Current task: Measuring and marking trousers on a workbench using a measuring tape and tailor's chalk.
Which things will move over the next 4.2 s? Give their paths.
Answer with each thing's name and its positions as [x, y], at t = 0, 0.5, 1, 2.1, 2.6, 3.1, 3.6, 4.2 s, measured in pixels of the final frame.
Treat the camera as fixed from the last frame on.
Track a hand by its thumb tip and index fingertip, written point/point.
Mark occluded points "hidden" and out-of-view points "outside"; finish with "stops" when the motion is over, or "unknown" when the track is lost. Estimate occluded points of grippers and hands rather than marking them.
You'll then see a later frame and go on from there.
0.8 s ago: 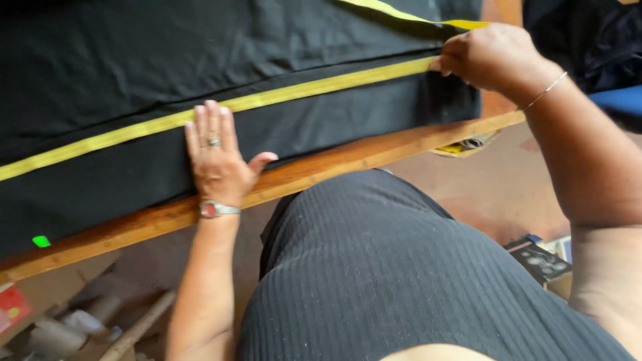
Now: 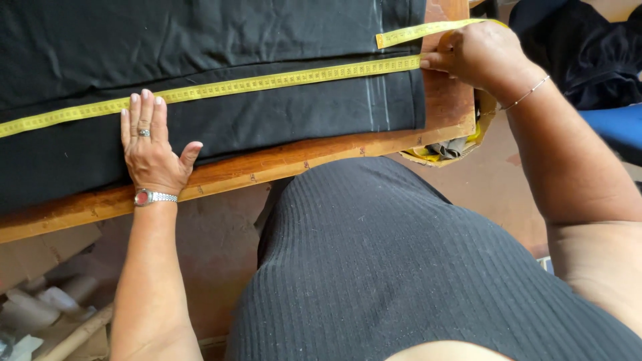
yellow measuring tape: [231, 86] [234, 88] [226, 91] outside [52, 150] [26, 206] outside outside
left hand: [199, 145]/[161, 98] [200, 143]/[163, 100] [199, 144]/[162, 102] [179, 214]/[168, 144] outside [78, 253]/outside outside outside
right hand: [422, 61]/[454, 66] [423, 61]/[454, 72] [421, 63]/[453, 72] [185, 205]/[175, 190] [232, 55]/[198, 28] [98, 183]/[102, 182] [63, 191]/[53, 170] [99, 165]/[101, 150]

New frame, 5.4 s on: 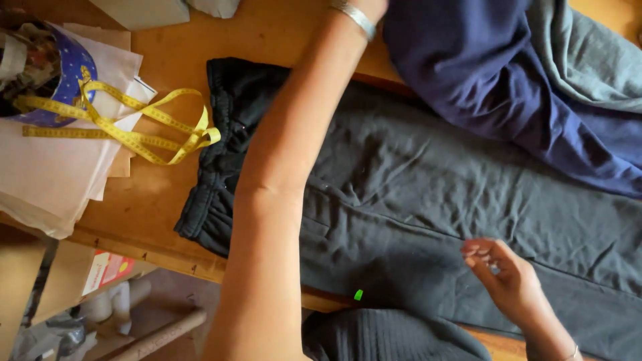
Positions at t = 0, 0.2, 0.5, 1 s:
navy blue trousers: hidden hidden [577, 213] [549, 204]
grey sweatpants: hidden hidden [516, 85] [507, 107]
right hand: [472, 260]/[471, 252] [531, 227]/[543, 199] [509, 212]/[575, 213] outside

